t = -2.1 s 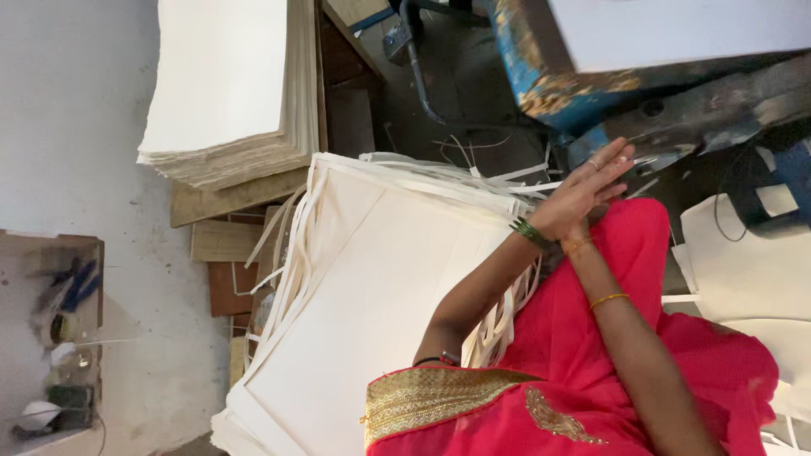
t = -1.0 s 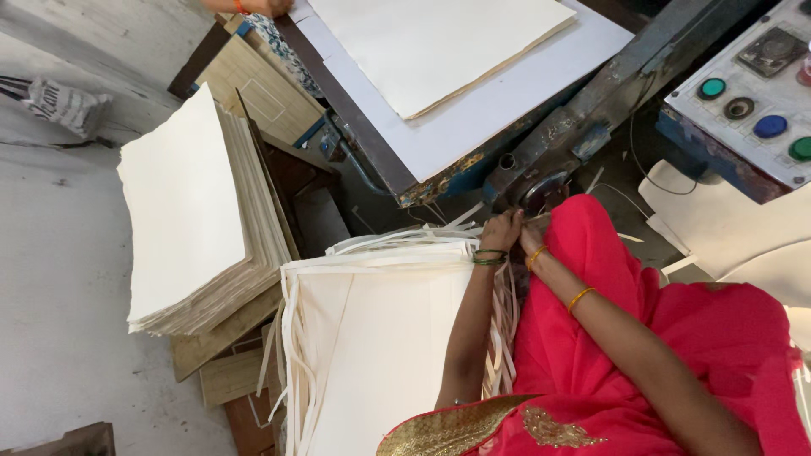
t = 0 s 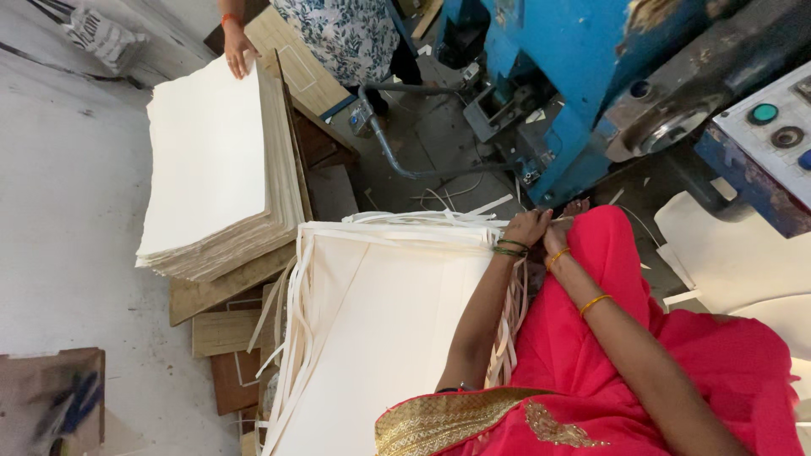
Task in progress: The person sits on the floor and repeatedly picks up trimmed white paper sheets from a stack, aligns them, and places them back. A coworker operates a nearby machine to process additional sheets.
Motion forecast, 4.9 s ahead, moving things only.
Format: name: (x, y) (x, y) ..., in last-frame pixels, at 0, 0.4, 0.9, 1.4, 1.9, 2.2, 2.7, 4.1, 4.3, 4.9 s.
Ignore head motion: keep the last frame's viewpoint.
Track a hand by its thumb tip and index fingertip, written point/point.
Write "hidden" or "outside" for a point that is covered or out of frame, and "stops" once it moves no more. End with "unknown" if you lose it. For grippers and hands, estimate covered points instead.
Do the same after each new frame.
white die-cut paper sheets: outside outside outside outside (486, 44) (479, 34) (359, 295) (396, 380) (361, 370) (332, 375)
long white paper trim strip: hidden hidden hidden hidden hidden hidden (510, 213) (518, 357) stops
left hand: (560, 202)/(550, 211) (568, 204)/(554, 209) (565, 205)/(556, 211) (561, 156)/(558, 138) (469, 42)/(456, 72) (439, 77)/(428, 86) (187, 382)/(187, 383) outside (279, 436)/(246, 452) (468, 273)/(462, 268)
right hand: (541, 197)/(526, 203) (542, 196)/(527, 203) (541, 199)/(526, 206) (541, 204)/(524, 213) (541, 221)/(525, 235) (541, 218)/(524, 232) (551, 207)/(540, 221) (532, 294)/(539, 294) (529, 295)/(524, 289) (544, 295)/(533, 288)

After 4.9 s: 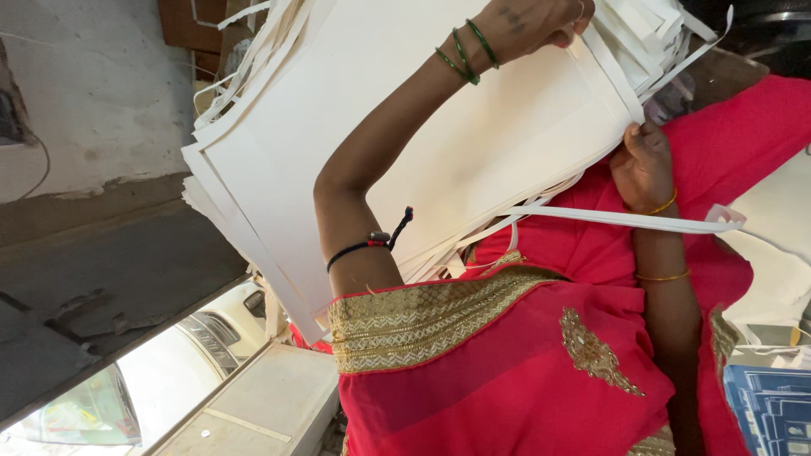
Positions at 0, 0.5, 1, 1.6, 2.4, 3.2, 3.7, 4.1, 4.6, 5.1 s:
white die-cut paper sheets: (412, 139) (419, 126) (415, 130) (434, 119) (458, 83) (445, 75) (425, 108) (403, 83) stops
long white paper trim strip: (627, 219) (627, 219) (627, 219) (627, 219) (627, 219) (627, 219) (640, 290) (652, 173) (653, 194) (683, 145)
left hand: (573, 40)/(571, 27) (545, 40)/(548, 38) (511, 43)/(539, 28) (466, 62)/(472, 72) (480, 109)/(480, 112) (456, 115)/(453, 125) (541, 135)/(548, 121) (594, 120)/(599, 76) (612, 200)/(627, 188) (605, 111)/(595, 131)
right hand: (633, 127)/(626, 111) (645, 119)/(630, 104) (654, 112)/(638, 99) (643, 113)/(629, 106) (610, 149)/(604, 122) (624, 128)/(652, 106) (679, 144)/(712, 109) (672, 1)/outside outside (689, 28)/outside

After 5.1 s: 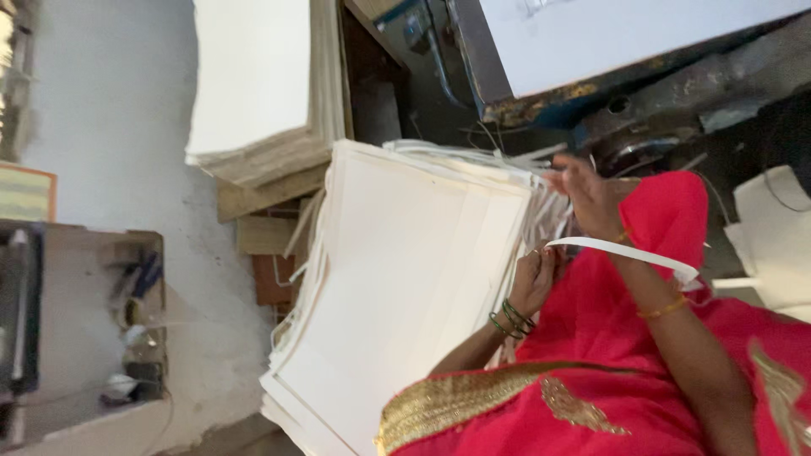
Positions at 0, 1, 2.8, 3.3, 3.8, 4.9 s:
long white paper trim strip: (615, 250) (612, 207) (636, 302) (638, 351) (649, 332) (642, 283)
left hand: (552, 249)/(559, 264) (548, 272)/(552, 270) (505, 352)/(503, 343) (500, 348)/(504, 340) (528, 333)/(525, 327) (612, 272)/(609, 273)
right hand: (567, 186)/(563, 165) (579, 224)/(591, 173) (770, 284)/(757, 284) unknown

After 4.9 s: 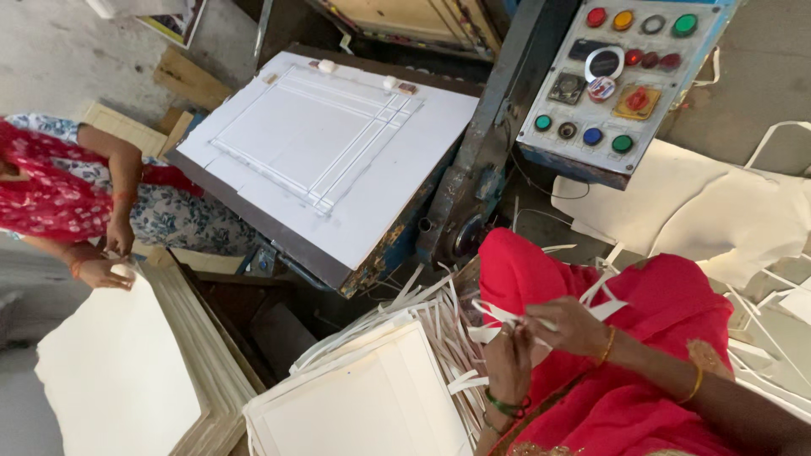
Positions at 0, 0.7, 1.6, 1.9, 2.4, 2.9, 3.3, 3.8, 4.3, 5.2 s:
long white paper trim strip: (539, 323) (626, 291) (543, 340) (537, 368) (567, 340) (531, 356) (517, 370) (501, 371) (517, 358) (500, 349)
wide torn white paper scrap: hidden (606, 168) (471, 267) (481, 262) (617, 312) (515, 278) (549, 294) (525, 308) (563, 220) hidden
left hand: (518, 331)/(518, 332) (599, 315)/(578, 263) (512, 313)/(537, 311) (517, 324)/(540, 337) (557, 355)/(562, 343) (528, 345)/(542, 347) (537, 359)/(548, 360) (539, 364)/(545, 367) (531, 362)/(536, 354) (498, 357)/(515, 370)
right hand: (535, 316)/(538, 311) (775, 171)/(758, 184) (527, 329)/(514, 326) (536, 349)/(538, 350) (547, 350)/(535, 344) (611, 257)/(607, 223) (545, 301)/(536, 321) (530, 331)/(540, 358) (552, 282)/(555, 254) (518, 379)/(523, 383)

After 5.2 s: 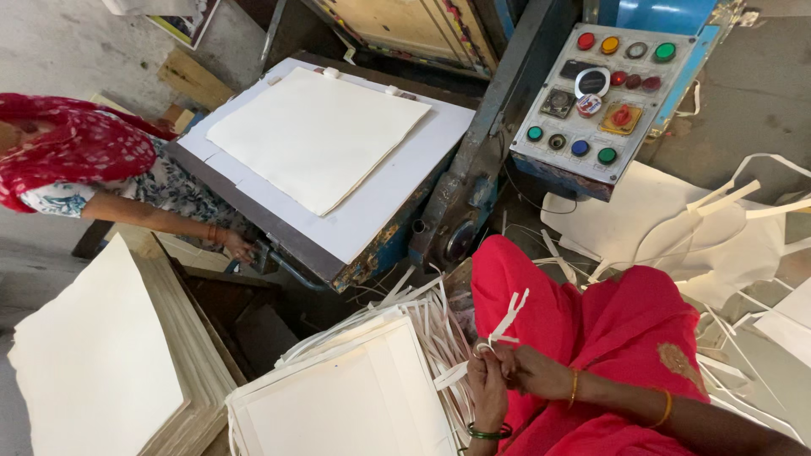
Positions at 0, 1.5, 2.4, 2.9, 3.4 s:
left hand: (486, 346)/(502, 360) (497, 354)/(501, 362) (506, 350)/(513, 350) (349, 389)/(362, 385) (477, 333)/(487, 334)
right hand: (505, 372)/(509, 377) (517, 362)/(524, 356) (508, 358)/(522, 351) (603, 272)/(590, 269) (529, 307)/(519, 290)

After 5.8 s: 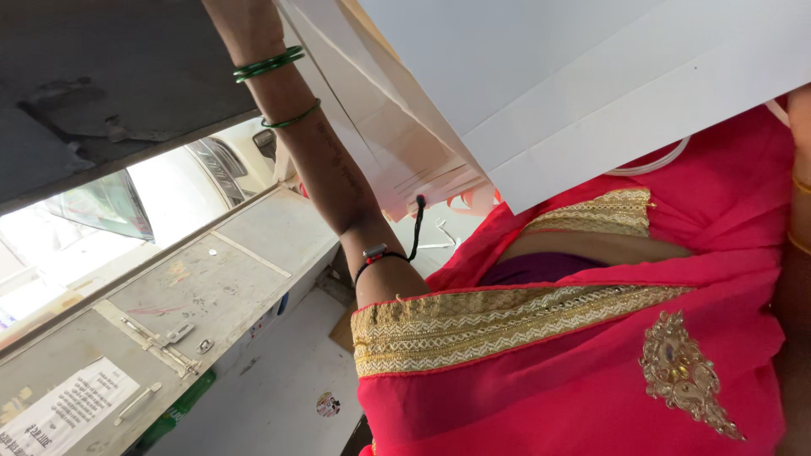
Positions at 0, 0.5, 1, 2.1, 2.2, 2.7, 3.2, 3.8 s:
white die-cut paper sheets: (570, 70) (587, 77) (503, 59) outside outside outside outside outside
right hand: (766, 23)/outside (743, 47)/(764, 9) (643, 138)/(662, 88) (714, 127)/(710, 110) (720, 119)/(710, 105) outside/(781, 13) outside outside

